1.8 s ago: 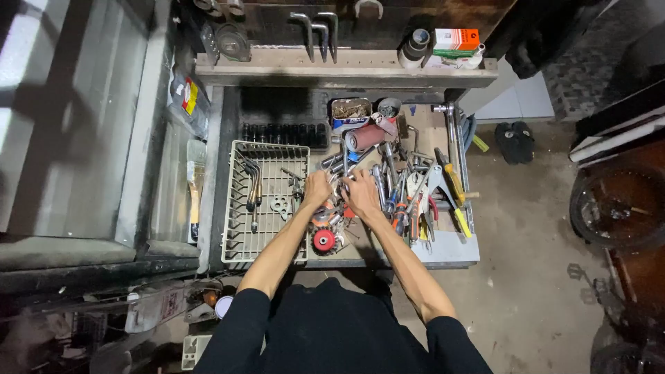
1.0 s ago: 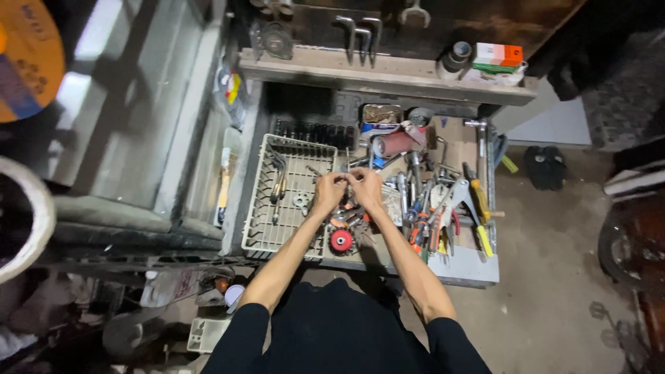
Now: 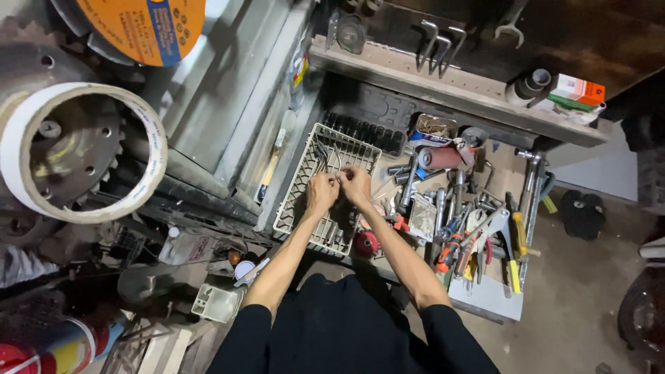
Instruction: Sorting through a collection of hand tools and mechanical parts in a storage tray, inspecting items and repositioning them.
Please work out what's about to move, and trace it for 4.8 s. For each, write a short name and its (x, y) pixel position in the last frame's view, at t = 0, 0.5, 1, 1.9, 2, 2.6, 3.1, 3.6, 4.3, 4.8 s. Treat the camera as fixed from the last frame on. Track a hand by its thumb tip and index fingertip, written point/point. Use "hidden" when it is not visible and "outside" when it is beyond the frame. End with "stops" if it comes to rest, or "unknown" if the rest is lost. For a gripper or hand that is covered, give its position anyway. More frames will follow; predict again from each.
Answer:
thin metal hex key: (338, 161) (321, 173) (323, 178) hidden hidden hidden hidden hidden hidden hidden
small dark metal part: hidden hidden hidden (387, 220) (389, 219) (402, 211) (411, 207) hidden hidden hidden
left hand: (335, 180)/(336, 185) (317, 181)/(316, 182) (314, 178)/(316, 180) (374, 208)/(379, 206) (377, 214)/(382, 211) (395, 213)/(399, 207) (404, 208)/(401, 199) (396, 196)/(387, 194) (369, 189)/(372, 187) (350, 182)/(348, 179)
right hand: (339, 172)/(341, 168) (323, 182)/(318, 173) (327, 189)/(321, 179) (405, 217)/(403, 212) (406, 219)/(403, 213) (410, 213)/(408, 206) (413, 213)/(416, 205) (407, 210)/(410, 203) (396, 209)/(397, 203) (386, 210)/(389, 208)

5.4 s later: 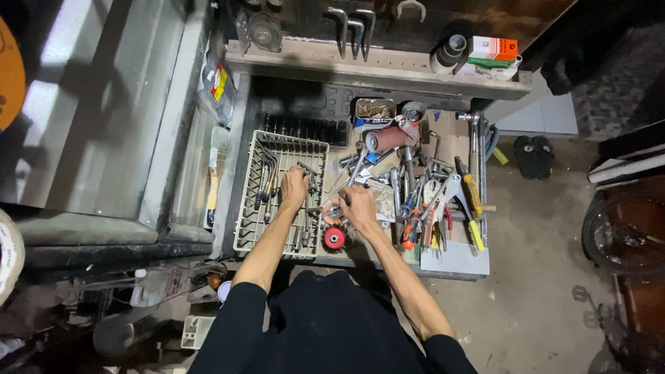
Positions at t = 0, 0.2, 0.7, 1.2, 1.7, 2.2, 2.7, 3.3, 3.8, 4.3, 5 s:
small orange grinding disc: (332, 212) (332, 212) (332, 212) (332, 212) (332, 212) (331, 212) (339, 210) (333, 192) (313, 185) (297, 173) (291, 161)
left hand: (308, 178)/(306, 176) (307, 174)/(305, 172) (306, 168)/(307, 169) (310, 169)/(310, 168) (308, 168)/(314, 163) (307, 185)/(315, 182) (314, 200)/(321, 196) (321, 191)/(320, 186) (300, 183)/(296, 177) (277, 174)/(279, 169) (283, 175)/(285, 166)
right hand: (340, 201)/(339, 198) (337, 201)/(337, 197) (337, 198)/(337, 194) (338, 198)/(338, 193) (330, 218)/(329, 208) (338, 200)/(335, 198) (342, 211)/(341, 194) (340, 193)/(346, 186) (322, 187)/(328, 180) (304, 178)/(308, 170) (305, 162)/(302, 155)

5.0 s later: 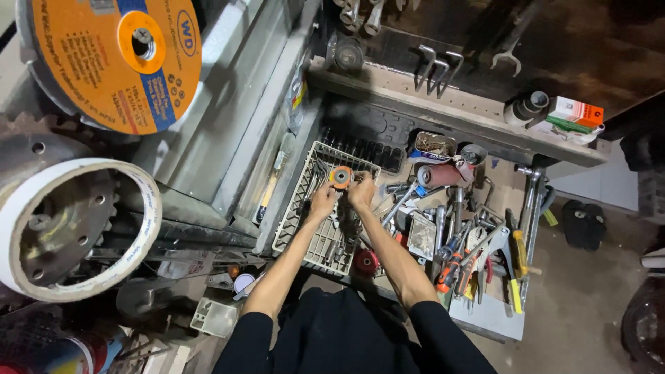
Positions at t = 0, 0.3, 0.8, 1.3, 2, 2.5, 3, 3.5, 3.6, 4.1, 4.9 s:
red wire cup brush: (366, 262) (366, 262) (366, 262) (369, 260) (377, 258) (373, 237) (372, 223) (348, 184) (345, 180) (339, 175) (344, 175)
left hand: (333, 189)/(336, 181) (335, 193)/(342, 182) (356, 202)/(361, 198) (364, 239)/(372, 235) (367, 270)/(377, 251) (363, 248)/(367, 231) (362, 232)/(362, 221) (340, 202)/(338, 185) (338, 199)/(336, 182) (334, 196)/(331, 178) (338, 197)/(336, 176)
right hand: (356, 181)/(355, 174) (353, 193)/(351, 186) (369, 206)/(370, 203) (367, 271)/(376, 255) (371, 273)/(379, 251) (365, 251)/(374, 231) (364, 236)/(370, 216) (343, 195)/(351, 177) (341, 191)/(349, 174) (338, 180)/(343, 173) (350, 190)/(349, 170)

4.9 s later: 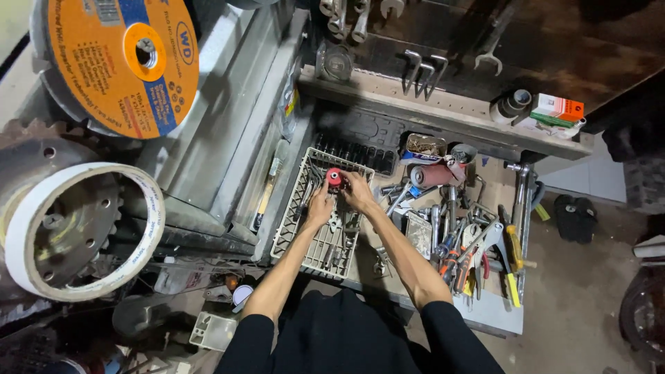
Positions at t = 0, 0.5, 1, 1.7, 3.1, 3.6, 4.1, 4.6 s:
dark gray abrasive disc: hidden hidden (407, 224) (410, 225) (339, 205) (335, 190) (337, 186) (335, 183)
flat dusty rectangular packet: (418, 235) (410, 234) (429, 236) (432, 244) (432, 237) stops
left hand: (330, 199)/(327, 179) (370, 205)/(378, 200) (396, 228)/(402, 218) (406, 221)/(405, 222) (328, 200)/(334, 200) (324, 184)/(332, 182) (328, 180)/(335, 179) (329, 178)/(335, 175)
right hand: (341, 192)/(340, 172) (395, 211)/(400, 203) (430, 217)/(427, 210) (433, 224)/(435, 217) (351, 203)/(351, 195) (344, 196)/(348, 182) stops

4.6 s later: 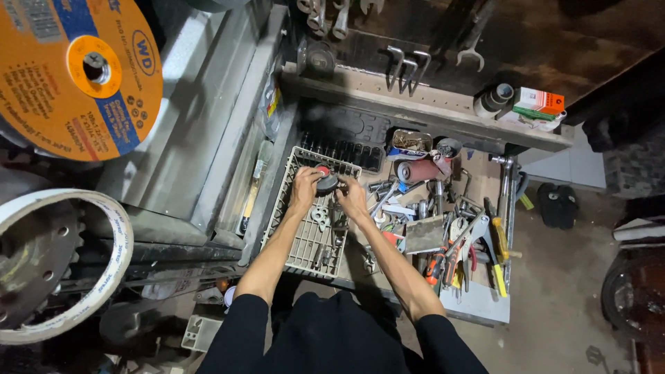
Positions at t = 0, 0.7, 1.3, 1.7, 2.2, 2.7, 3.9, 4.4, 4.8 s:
thin metal bit: hidden hidden hidden hidden hidden hidden (356, 190) (347, 204) (333, 227)
left hand: (320, 177)/(326, 174) (317, 184)/(323, 179) (344, 201)/(346, 198) (335, 202)/(338, 194) (330, 203)/(336, 195) (332, 205)/(338, 199) (342, 212)/(344, 203) (334, 215)/(336, 206) (325, 236)/(325, 229)
right hand: (338, 191)/(338, 177) (366, 197)/(365, 193) (352, 201)/(352, 197) (347, 181)/(347, 185) (347, 179)/(348, 183) (349, 180)/(350, 182) (357, 190)/(353, 189) (354, 206)/(354, 203) (336, 229)/(337, 228)

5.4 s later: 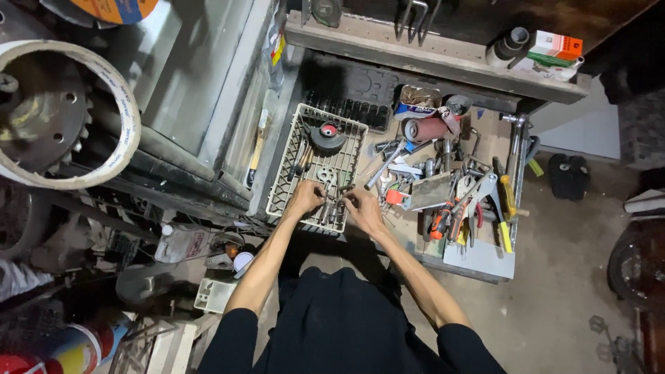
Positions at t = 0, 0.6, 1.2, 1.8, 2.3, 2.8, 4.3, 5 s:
small metal ring fitting: hidden hidden hidden (367, 208) (379, 184) (353, 177) (347, 132) (347, 128)
left hand: (324, 200)/(326, 195) (343, 189)/(345, 185) (323, 192)/(325, 186) (326, 198)/(328, 187) (333, 187)/(334, 179) (344, 185)/(347, 172) (343, 166)/(346, 159) (336, 166)/(340, 159)
right hand: (343, 201)/(342, 199) (386, 202)/(384, 200) (369, 220)/(371, 207) (371, 223)/(370, 213) (373, 189)/(376, 183) (346, 180)/(347, 171) (345, 134)/(346, 134) (357, 136)/(358, 134)

